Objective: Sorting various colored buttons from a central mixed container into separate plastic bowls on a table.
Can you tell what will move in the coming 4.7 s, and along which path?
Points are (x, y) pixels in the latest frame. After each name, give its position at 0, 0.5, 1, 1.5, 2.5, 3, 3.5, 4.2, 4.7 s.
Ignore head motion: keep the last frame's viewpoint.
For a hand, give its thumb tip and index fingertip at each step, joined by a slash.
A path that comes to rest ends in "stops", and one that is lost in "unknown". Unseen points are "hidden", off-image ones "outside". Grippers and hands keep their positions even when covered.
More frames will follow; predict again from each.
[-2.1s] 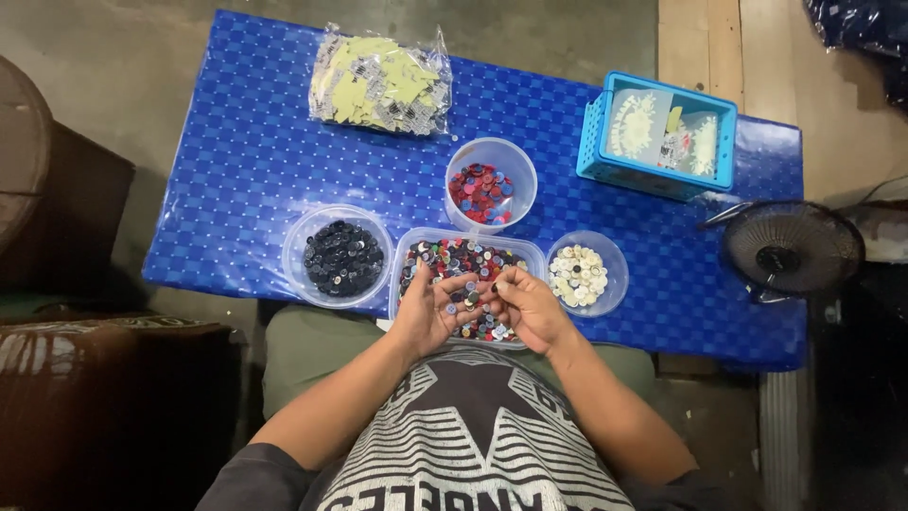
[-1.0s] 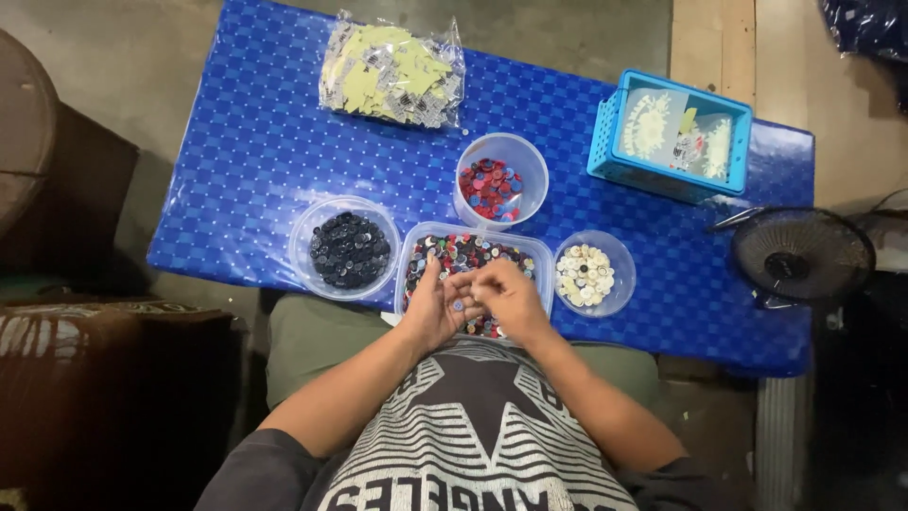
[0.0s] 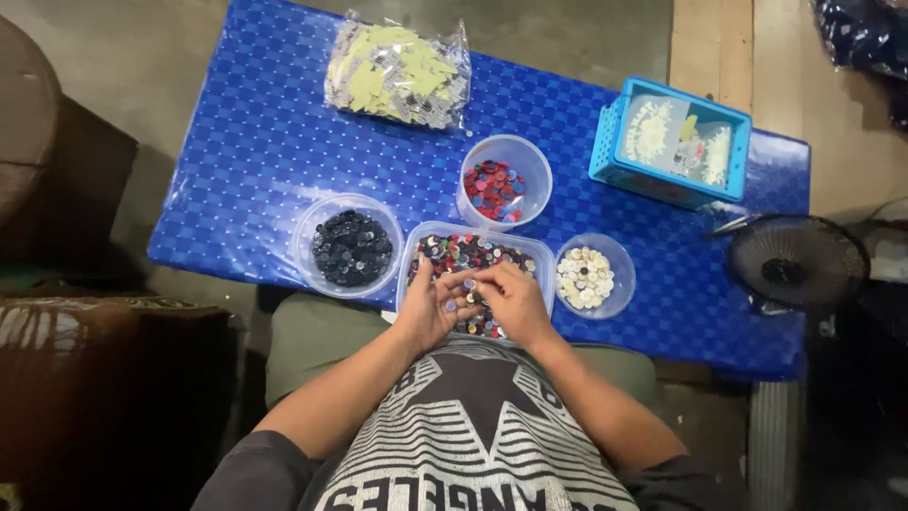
small bunch of mixed buttons: (453, 304) (457, 310) (459, 310) (465, 302) (460, 296) (464, 294) (460, 302) (476, 301) hidden
left hand: (422, 262)/(473, 275) (434, 261)/(480, 277) (430, 261)/(482, 278) (423, 257)/(483, 274) (458, 273)/(471, 272) (451, 268)/(471, 278) (449, 265)/(480, 280) (490, 310)/(491, 305) (390, 254)/(389, 254)
right hand: (475, 285)/(472, 277) (470, 301)/(476, 300) (478, 294)/(484, 301) (518, 234)/(520, 232) (496, 286)/(486, 281) (510, 280)/(503, 278) (471, 291)/(471, 281) (492, 300)/(495, 307) (509, 300)/(511, 293)

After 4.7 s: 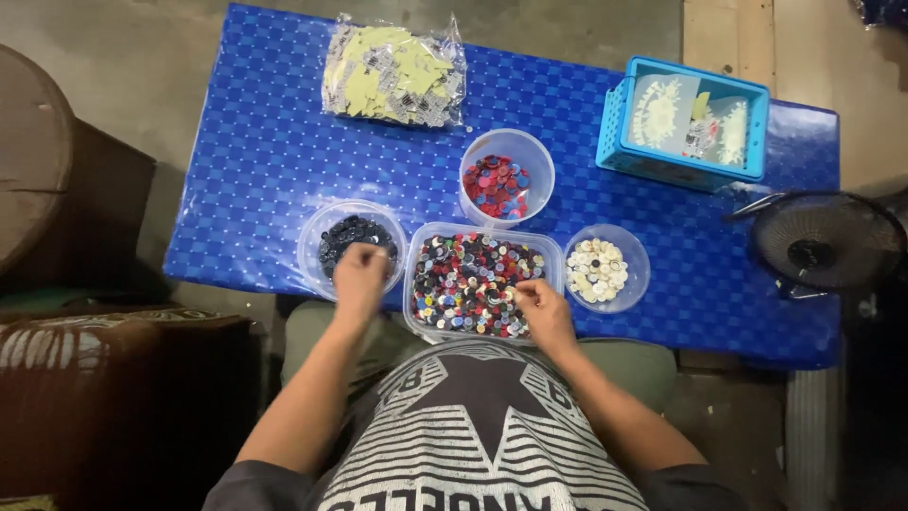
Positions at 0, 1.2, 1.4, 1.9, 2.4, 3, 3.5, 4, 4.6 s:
small bunch of pale buttons: hidden hidden (472, 278) (460, 284) (456, 286) (467, 292) (463, 293) (461, 299) hidden
white button: hidden hidden hidden (499, 287) (550, 282) hidden hidden hidden hidden
left hand: (390, 257)/(391, 257) (456, 274)/(450, 267) (478, 289)/(478, 276) (465, 286)/(470, 271) (460, 274)/(466, 266) (451, 257)/(490, 277) (470, 279)/(481, 273) (441, 260)/(479, 276) (456, 286)/(458, 271)
right hand: (515, 297)/(517, 289) (509, 310)/(512, 301) (508, 297)/(507, 288) (506, 287)/(503, 286) (553, 282)/(551, 276) (475, 288)/(484, 284) (587, 263)/(588, 259) (474, 299)/(483, 294) (507, 274)/(507, 271)

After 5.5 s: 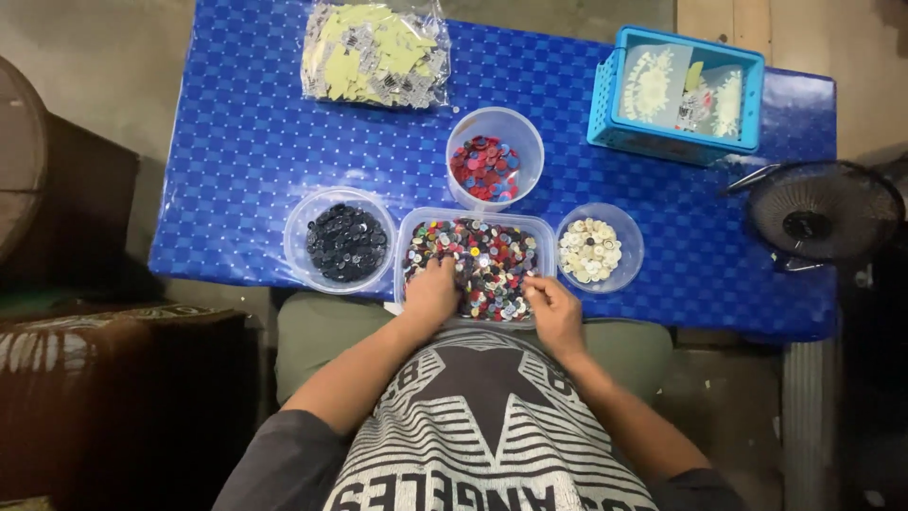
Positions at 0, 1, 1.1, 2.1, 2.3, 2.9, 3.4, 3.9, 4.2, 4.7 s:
handful of mixed buttons: hidden (459, 286) (458, 287) (430, 275) (424, 274) (438, 285) (437, 287) (439, 288) (442, 287) (452, 286)
left hand: (455, 295)/(447, 268) (427, 246)/(466, 263) (426, 242)/(473, 262) (447, 272)/(444, 257) (440, 265)/(442, 260) (442, 264)/(449, 263) (442, 266)/(448, 263) (446, 268)/(453, 266) (448, 265)/(457, 264) (428, 249)/(468, 258)
right hand: (528, 291)/(522, 284) (477, 266)/(473, 258) (470, 268)/(466, 263) (499, 266)/(495, 257) (500, 277)/(498, 271) (505, 284)/(502, 277) (501, 284)/(500, 279) (504, 288)/(503, 275) (503, 284)/(504, 281) (584, 252)/(587, 246)

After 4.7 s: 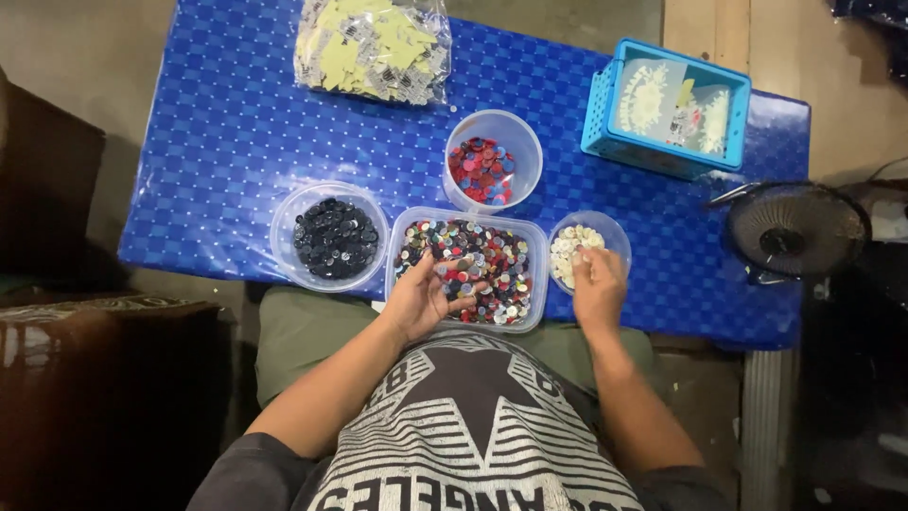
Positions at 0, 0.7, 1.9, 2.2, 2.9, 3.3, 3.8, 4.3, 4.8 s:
handful of mixed buttons: (450, 287) (446, 295) (434, 286) (437, 288) (446, 292) (449, 299) (431, 298) stops
left hand: (426, 248)/(466, 260) (454, 276)/(464, 281) (450, 288)/(458, 273) (450, 288)/(462, 268) (464, 295)/(476, 276) (460, 296)/(470, 284) (441, 282)/(452, 277) (442, 287)/(454, 282) (443, 291)/(454, 286)
right hand: (578, 258)/(581, 252) (470, 280)/(468, 280) (439, 248)/(429, 243) (458, 283)/(457, 274) (473, 261)/(460, 273) (477, 260)/(447, 276) (479, 275)/(470, 267) (512, 178)/(509, 163) (521, 149)/(515, 145)

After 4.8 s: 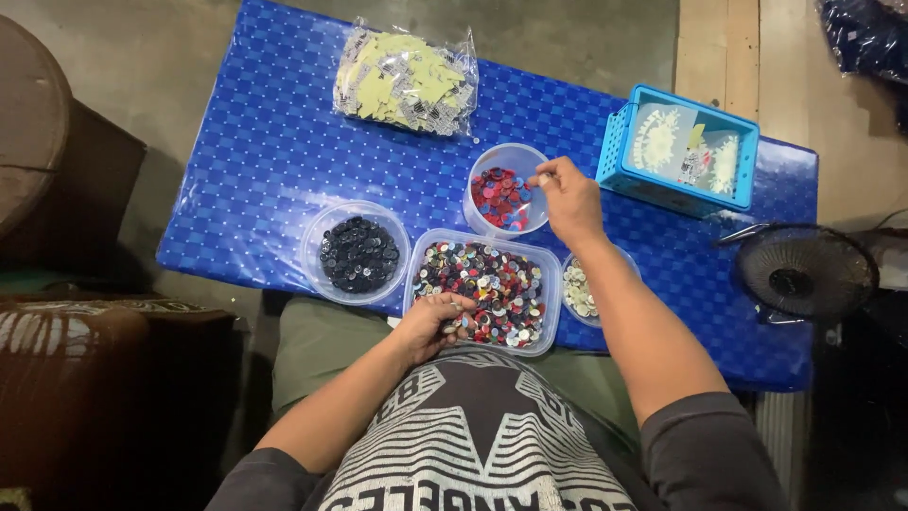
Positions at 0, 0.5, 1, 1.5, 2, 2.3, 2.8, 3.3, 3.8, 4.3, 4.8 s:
handful of mixed buttons: (451, 321) (454, 318) (454, 305) (456, 305) (453, 302) (455, 302) (451, 303) (449, 305) (460, 305) (464, 302) (458, 297)
left hand: (461, 309)/(472, 305) (459, 299)/(473, 295) (442, 272)/(473, 277) (437, 266)/(476, 275) (434, 259)/(473, 270) (433, 262)/(475, 275) (433, 268)/(464, 281) (428, 268)/(462, 280) (437, 269)/(474, 282) (432, 265)/(478, 276) (425, 257)/(473, 262)
right hand: (543, 179)/(538, 175) (451, 265)/(442, 263) (466, 296)/(467, 294) (522, 230)/(521, 233) (463, 303)/(466, 298) (484, 291)/(474, 289) (478, 280)/(473, 277) (464, 309)/(462, 305) (472, 318)/(471, 307) (594, 302)/(607, 282) (464, 308)/(465, 296)

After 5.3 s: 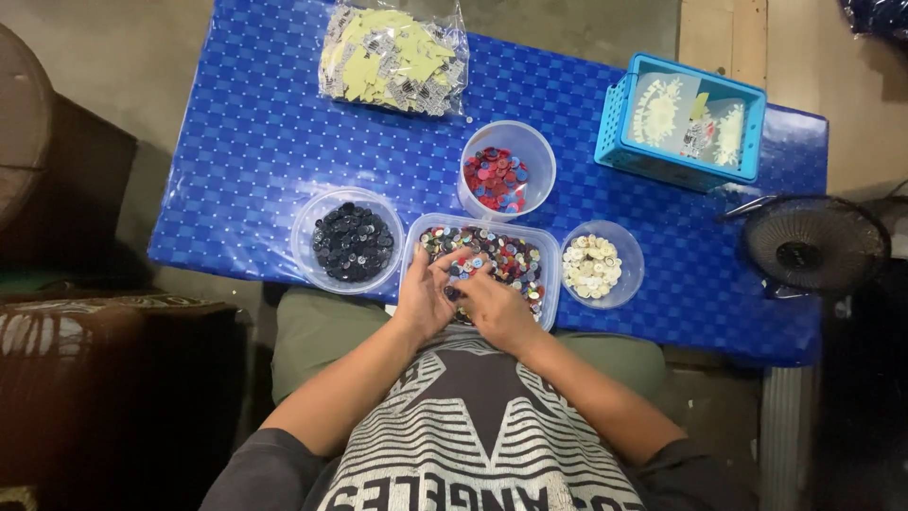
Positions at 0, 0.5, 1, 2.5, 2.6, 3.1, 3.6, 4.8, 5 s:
left hand: (416, 244)/(470, 246) (423, 257)/(470, 262) (418, 259)/(465, 270) (464, 296)/(464, 286) (461, 295)/(467, 279) (434, 252)/(478, 260) (431, 257)/(478, 272) (426, 254)/(471, 261) (428, 257)/(470, 264)
right hand: (455, 296)/(456, 293) (474, 285)/(472, 280) (472, 266)/(468, 267) (451, 252)/(449, 236) (496, 257)/(492, 242) (495, 293)/(489, 282) (476, 279)/(479, 281) (492, 281)/(493, 280) (492, 271)/(495, 271)

